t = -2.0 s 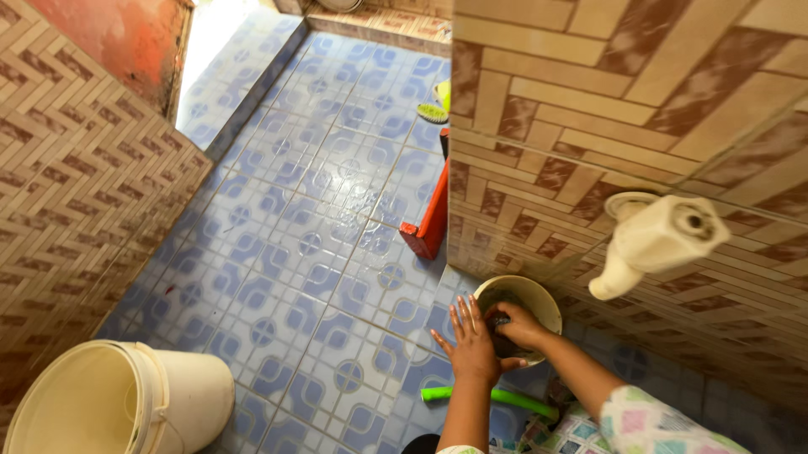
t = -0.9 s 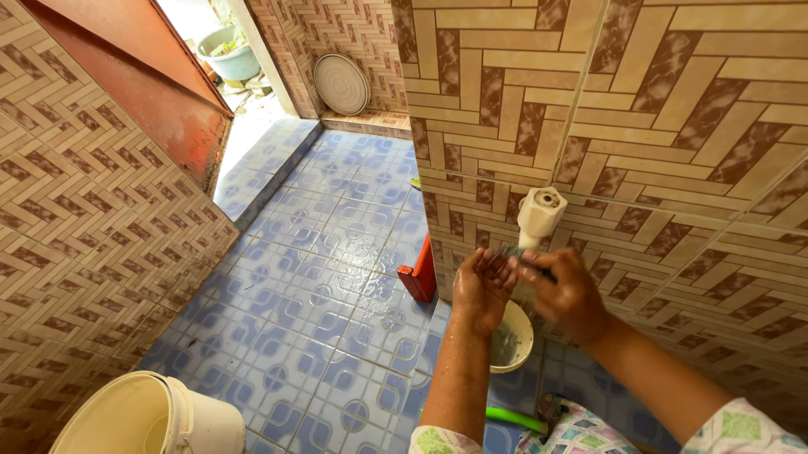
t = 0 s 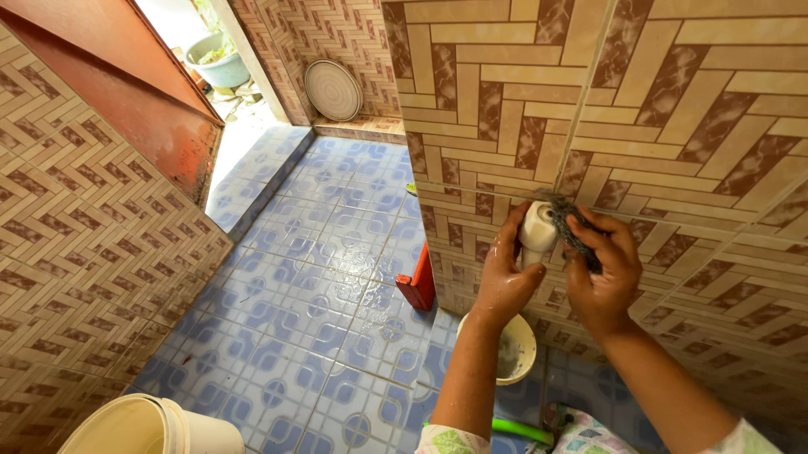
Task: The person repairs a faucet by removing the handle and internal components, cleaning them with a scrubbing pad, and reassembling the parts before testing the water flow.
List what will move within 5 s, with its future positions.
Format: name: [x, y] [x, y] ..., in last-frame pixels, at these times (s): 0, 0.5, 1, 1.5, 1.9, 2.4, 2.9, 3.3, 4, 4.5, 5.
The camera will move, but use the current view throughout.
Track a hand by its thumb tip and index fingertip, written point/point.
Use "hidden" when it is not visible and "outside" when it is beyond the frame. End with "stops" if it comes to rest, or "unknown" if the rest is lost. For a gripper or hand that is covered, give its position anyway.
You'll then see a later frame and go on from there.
dark steel wool scrubbing pad: [572, 231] [584, 186] [561, 214] [559, 208] [566, 220] [582, 216] [556, 217] [560, 211] [572, 209] [580, 265] [599, 250]
left hand: [537, 266]/[527, 204] [574, 222]/[557, 197] [567, 236]/[555, 213] [572, 233]/[547, 203] [573, 239]/[545, 209] [571, 243]/[542, 210] [574, 242]/[541, 213] [574, 242]/[543, 213] [574, 244]/[543, 212] [551, 256]/[528, 221] [479, 253]/[480, 251]
right hand: [562, 242]/[566, 221] [591, 211]/[568, 203] [581, 219]/[561, 203] [583, 215]/[567, 215] [574, 220]/[548, 220] [575, 221]/[559, 206] [561, 221]/[541, 207] [582, 218]/[561, 209] [578, 211]/[559, 204] [582, 239]/[586, 228] [596, 236]/[607, 219]

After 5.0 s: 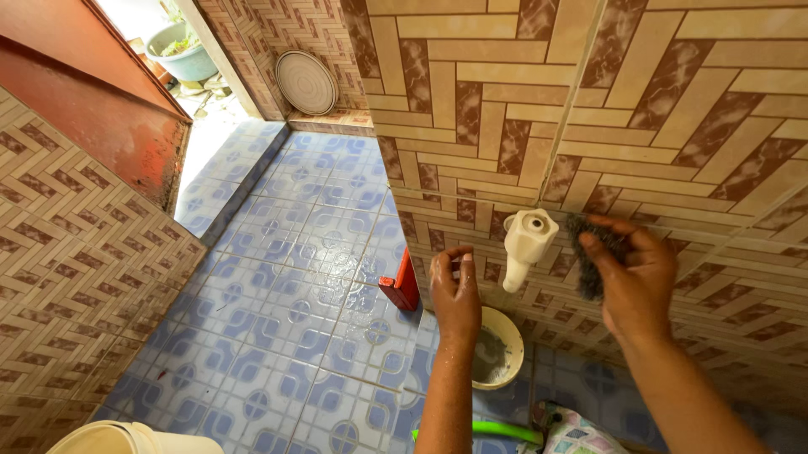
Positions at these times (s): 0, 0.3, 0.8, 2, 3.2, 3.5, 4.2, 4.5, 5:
dark steel wool scrubbing pad: [588, 252] [509, 244] [540, 293] [498, 294] [483, 279] [482, 273] [478, 282] [482, 295] [455, 288]
left hand: [466, 257]/[466, 254] [453, 271]/[458, 267] [471, 315]/[469, 308] [521, 299]/[497, 279] [496, 281]/[486, 270] [497, 278]/[481, 263] [497, 281]/[489, 271] [493, 294]/[482, 285] [471, 287]/[465, 280]
right hand: [586, 239]/[597, 221] [522, 268]/[508, 249] [557, 312]/[532, 303] [537, 308]/[528, 296] [541, 293]/[543, 284] [544, 290]/[545, 286] [540, 304]/[538, 298] [538, 303]/[535, 296] [553, 292]/[552, 282]

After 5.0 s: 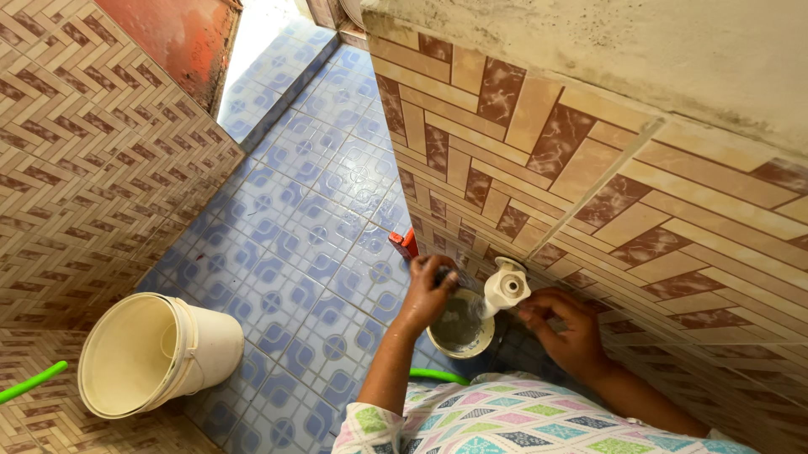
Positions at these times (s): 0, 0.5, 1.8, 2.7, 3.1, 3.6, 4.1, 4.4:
dark steel wool scrubbing pad: [442, 274] [480, 276] [479, 289] [478, 294] [486, 279] [484, 276] [434, 276] [541, 288]
left hand: [457, 277]/[454, 268] [482, 282]/[487, 264] [472, 300]/[487, 273] [469, 306]/[490, 279] [483, 285]/[501, 262] [480, 286]/[499, 259] [441, 281]/[439, 261] [479, 276]/[494, 265]
right hand: [523, 313]/[526, 304] [549, 295]/[544, 290] [500, 296]/[498, 273] [501, 300]/[502, 277] [501, 302]/[501, 278] [501, 306]/[497, 272] [506, 309]/[503, 261] [532, 307]/[516, 277]

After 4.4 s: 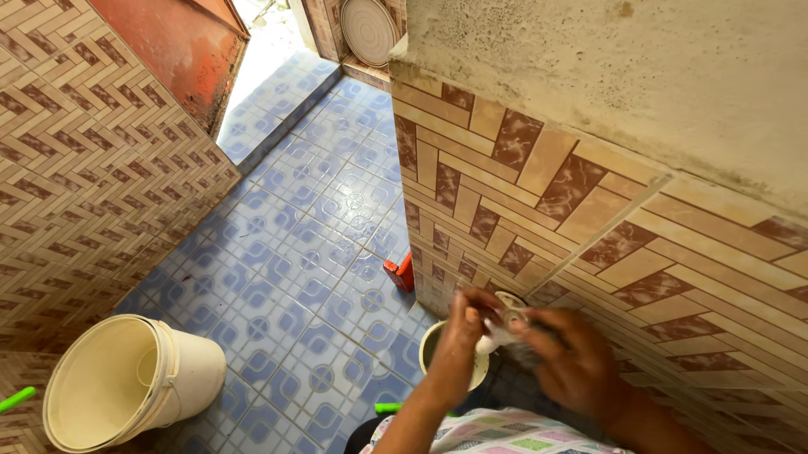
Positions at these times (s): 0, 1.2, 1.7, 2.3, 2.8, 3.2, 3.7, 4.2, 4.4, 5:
dark steel wool scrubbing pad: [543, 328] [522, 334] [519, 343] [528, 327] [535, 312] [535, 324] [552, 342] [558, 350] [560, 317] [519, 297]
left hand: [482, 314]/[495, 302] [523, 341]/[523, 305] [523, 343]/[523, 308] [515, 336]/[516, 306] [518, 338]/[518, 311] [518, 338]/[519, 307] [517, 336]/[520, 301] [537, 335]/[525, 284] [560, 333]/[557, 282] [495, 294]/[496, 283]
right hand: [534, 346]/[519, 316] [547, 339]/[523, 314] [541, 344]/[518, 325] [525, 346]/[501, 324] [550, 341]/[536, 322] [545, 340]/[535, 326] [533, 346]/[542, 331] [559, 375]/[554, 333] [540, 325]/[560, 304] [526, 328]/[534, 307]

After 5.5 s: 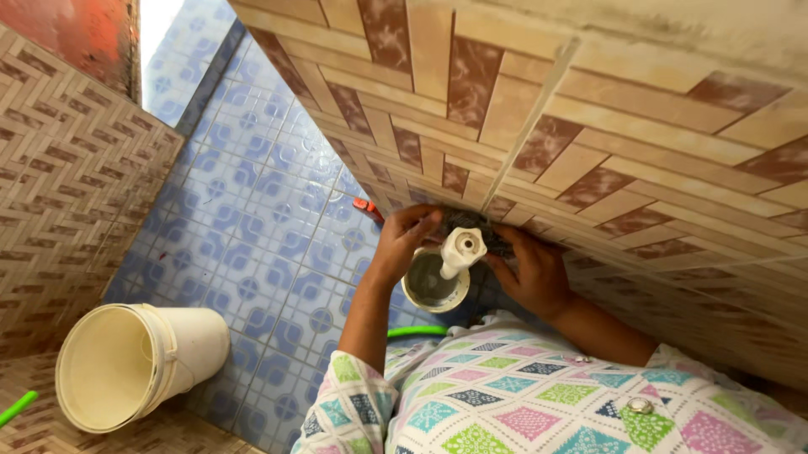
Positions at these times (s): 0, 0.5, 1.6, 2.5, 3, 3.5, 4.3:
dark steel wool scrubbing pad: [477, 228] [464, 221] [470, 234] [467, 231] [472, 226] [474, 228] [485, 254]
left hand: [438, 225]/[448, 214] [449, 218]/[453, 216] [446, 223]/[440, 225] [447, 237]/[441, 238] [445, 238]/[442, 233] [442, 249]/[439, 241] [445, 254]/[450, 238]
right hand: [487, 256]/[498, 227] [492, 247]/[488, 230] [494, 271]/[489, 245] [502, 262]/[495, 241] [502, 256]/[498, 241] [502, 257]/[496, 239] [485, 270]/[481, 251]

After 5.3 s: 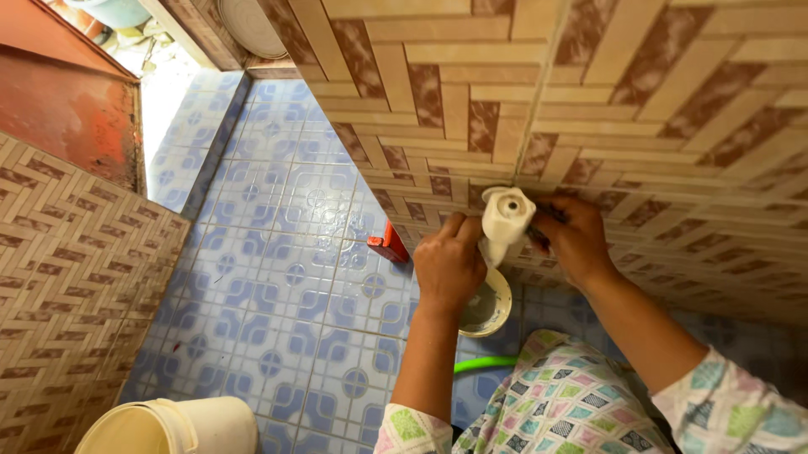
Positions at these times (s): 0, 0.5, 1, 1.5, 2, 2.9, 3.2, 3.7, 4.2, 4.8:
dark steel wool scrubbing pad: [540, 224] [544, 237] [545, 231] [543, 238] [541, 244] [525, 274] [600, 255] [501, 274] [490, 277] [478, 288]
left hand: [472, 244]/[480, 233] [482, 249]/[485, 240] [486, 254]/[486, 248] [484, 264]/[486, 256] [483, 263]/[482, 256] [480, 256]/[485, 239] [464, 260]/[440, 237] [485, 303]/[478, 274] [408, 321]/[408, 306] [406, 318]/[400, 303]
right hand: [532, 213]/[525, 218] [544, 210]/[541, 226] [543, 205]/[545, 218] [549, 210]/[539, 221] [546, 218]/[534, 230] [530, 267]/[530, 277] [611, 269]/[603, 277] [528, 266]/[505, 252] [542, 231]/[482, 232] [475, 274]/[473, 260]

